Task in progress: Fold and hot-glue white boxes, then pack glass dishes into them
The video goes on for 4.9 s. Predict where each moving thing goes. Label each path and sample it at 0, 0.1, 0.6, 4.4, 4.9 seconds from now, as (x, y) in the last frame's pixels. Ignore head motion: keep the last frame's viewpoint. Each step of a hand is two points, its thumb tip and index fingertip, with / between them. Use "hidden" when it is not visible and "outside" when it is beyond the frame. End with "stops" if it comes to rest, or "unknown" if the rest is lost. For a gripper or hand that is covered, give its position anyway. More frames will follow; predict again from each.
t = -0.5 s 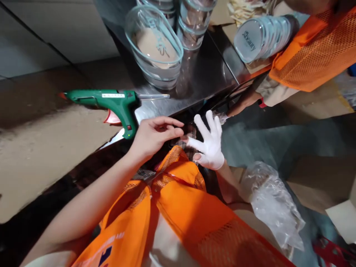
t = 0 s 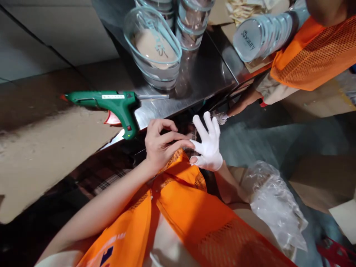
left hand: (192, 140)/(188, 137) (190, 145)/(190, 140) (83, 99)/(95, 115) unknown
right hand: (180, 165)/(179, 140) (182, 166)/(180, 141) (192, 165)/(181, 138) (159, 110)/(158, 99) (118, 128)/(101, 121)

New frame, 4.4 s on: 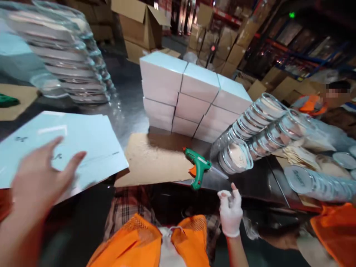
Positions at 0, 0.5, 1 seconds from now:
right hand: (225, 192)/(226, 184) (195, 184)/(192, 175) (156, 177)/(151, 163)

